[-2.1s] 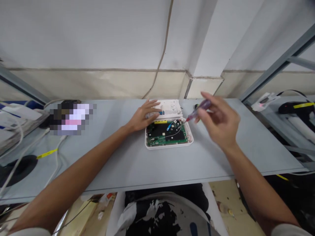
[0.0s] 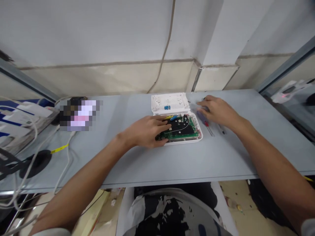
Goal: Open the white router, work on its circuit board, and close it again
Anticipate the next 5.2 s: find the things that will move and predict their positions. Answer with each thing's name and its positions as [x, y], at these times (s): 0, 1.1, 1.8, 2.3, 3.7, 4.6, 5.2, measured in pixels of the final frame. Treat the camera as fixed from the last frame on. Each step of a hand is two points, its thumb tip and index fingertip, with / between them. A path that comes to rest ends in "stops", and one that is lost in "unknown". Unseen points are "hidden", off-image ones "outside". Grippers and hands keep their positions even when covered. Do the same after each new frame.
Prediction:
green circuit board: [178, 128] [174, 131] [187, 107] [189, 106] [192, 102] [175, 125] [174, 125]
left hand: [167, 138]/[172, 128] [162, 128]/[169, 113] [161, 115]/[165, 113] [163, 119]/[164, 120] [161, 113]/[161, 116] [160, 119]/[170, 104] [162, 114]/[171, 105]
right hand: [197, 108]/[196, 109] [182, 132]/[177, 129] [195, 105]/[193, 105] [198, 107]/[195, 103] [193, 109]/[198, 102] [177, 136]/[173, 114] [179, 140]/[179, 100]

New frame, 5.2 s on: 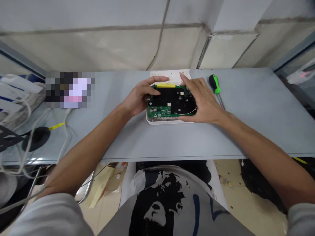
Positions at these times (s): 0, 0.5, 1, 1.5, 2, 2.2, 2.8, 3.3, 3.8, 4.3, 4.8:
green circuit board: [172, 102] [174, 100] [175, 96] [173, 97] [173, 97] [172, 95] [169, 102] [165, 97] [165, 99] [169, 103] [173, 107]
blue fiber connector with white lead: hidden hidden hidden hidden hidden hidden hidden hidden [212, 113] [202, 127] [202, 127]
left hand: [159, 91]/[170, 82] [151, 84]/[154, 84] [155, 80]/[156, 82] [168, 115]/[169, 72] [169, 115]/[174, 74] [168, 114]/[175, 73] [163, 116]/[174, 79] [160, 111]/[170, 79] [161, 115]/[165, 84] [163, 115]/[160, 89] [166, 121]/[166, 98]
right hand: [177, 120]/[179, 74] [177, 119]/[183, 74] [178, 115]/[186, 70] [178, 115]/[186, 72] [176, 118]/[184, 71] [179, 116]/[186, 70] [194, 107]/[192, 106] [187, 104]/[187, 105] [194, 102]/[193, 104] [199, 96]/[200, 102] [181, 107]/[180, 103]

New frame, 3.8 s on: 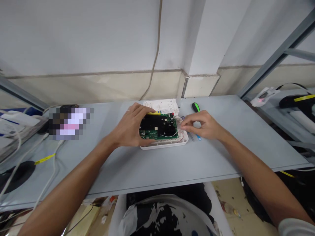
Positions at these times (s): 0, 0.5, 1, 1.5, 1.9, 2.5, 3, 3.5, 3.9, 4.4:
green circuit board: [158, 127] [162, 130] [166, 133] stops
blue fiber connector with white lead: [198, 137] [192, 149] stops
left hand: [155, 140]/[158, 115] [157, 141]/[154, 118] [160, 146]/[160, 125] [151, 134]/[146, 130] [150, 137]/[147, 136] [149, 136]/[147, 139] [150, 136]/[147, 138] [145, 136]/[148, 140] [150, 136]/[148, 140] [151, 134]/[149, 138]
right hand: [182, 129]/[182, 130] [186, 123]/[189, 127] [173, 132]/[172, 129] [174, 125]/[174, 125] [175, 123]/[175, 125] [174, 122]/[175, 125] [174, 122]/[175, 126] [174, 123]/[174, 126] [174, 123]/[176, 126] [176, 122]/[178, 125]

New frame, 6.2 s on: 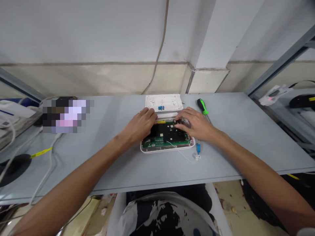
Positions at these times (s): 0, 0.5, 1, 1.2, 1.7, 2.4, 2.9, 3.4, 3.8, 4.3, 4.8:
white perforated router cover: [164, 102] [164, 102] [164, 102] [164, 102] [164, 102] [164, 102] [164, 102] [164, 102] [162, 105] [141, 78] [146, 105]
blue fiber connector with white lead: [198, 148] [198, 148] [198, 148] [198, 148] [198, 148] [198, 148] [198, 147] [200, 147] [197, 117] [184, 96] [169, 107]
left hand: [150, 120]/[154, 122] [153, 120]/[154, 123] [160, 120]/[158, 121] [159, 120]/[157, 121] [159, 121]/[156, 122] [159, 122]/[156, 122] [160, 121]/[156, 121] [158, 100]/[157, 97] [163, 103]/[163, 97] [136, 78]/[132, 75] [144, 109]/[143, 100]
right hand: [175, 126]/[175, 123] [180, 145]/[170, 120] [180, 144]/[171, 119] [177, 132]/[173, 117] [176, 109]/[175, 110] [167, 111]/[166, 109] [200, 150]/[196, 145] [197, 149]/[196, 149] [193, 126]/[191, 123] [177, 106]/[179, 106] [172, 112]/[171, 108]

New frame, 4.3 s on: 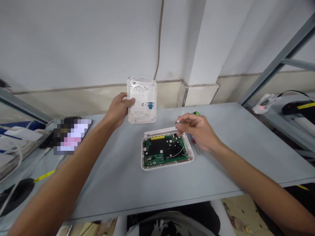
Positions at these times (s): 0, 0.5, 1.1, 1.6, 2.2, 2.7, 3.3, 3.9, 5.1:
white perforated router cover: [142, 100] [146, 125] [150, 129] [151, 131] [152, 130] [151, 129] [153, 129] [151, 128] [148, 125]
blue fiber connector with white lead: [178, 122] [169, 128] [167, 124] [168, 125] [169, 125] [168, 124] [169, 126] [169, 125] [166, 123]
left hand: [137, 100]/[134, 97] [145, 127]/[144, 119] [153, 134]/[148, 119] [155, 135]/[150, 121] [159, 137]/[154, 124] [156, 135]/[150, 118] [156, 135]/[151, 117] [157, 135]/[150, 116] [151, 132]/[143, 113]
right hand: [174, 126]/[176, 124] [171, 129]/[169, 126] [173, 126]/[168, 125] [172, 127]/[169, 127] [181, 125]/[174, 131] [174, 126]/[172, 124] [176, 129]/[173, 128] [174, 125]/[172, 128] [174, 127]/[170, 126]

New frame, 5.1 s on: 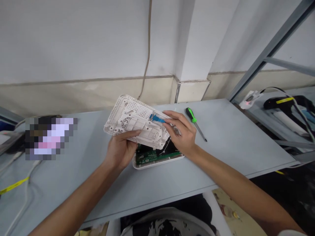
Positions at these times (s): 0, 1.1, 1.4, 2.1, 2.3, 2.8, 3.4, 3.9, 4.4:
white perforated router cover: [138, 122] [136, 120] [136, 120] [141, 124] [138, 122] [130, 118] [155, 128] [158, 148] [161, 149]
blue fiber connector with white lead: [157, 119] [158, 119] [158, 118] [162, 119] [159, 120] [148, 119] hidden hidden hidden
left hand: [142, 129]/[132, 110] [141, 128]/[131, 110] [142, 128]/[133, 110] [148, 132]/[140, 114] [147, 131]/[138, 114] [131, 120]/[124, 108] [132, 120]/[133, 110] [141, 173]/[153, 129] [143, 169]/[155, 134]
right hand: [166, 123]/[162, 122] [166, 121]/[163, 121] [166, 121]/[162, 121] [167, 122]/[164, 124] [164, 122]/[162, 123] [171, 117]/[162, 118] [171, 153]/[161, 112] [171, 165]/[158, 135] [174, 166]/[161, 137]

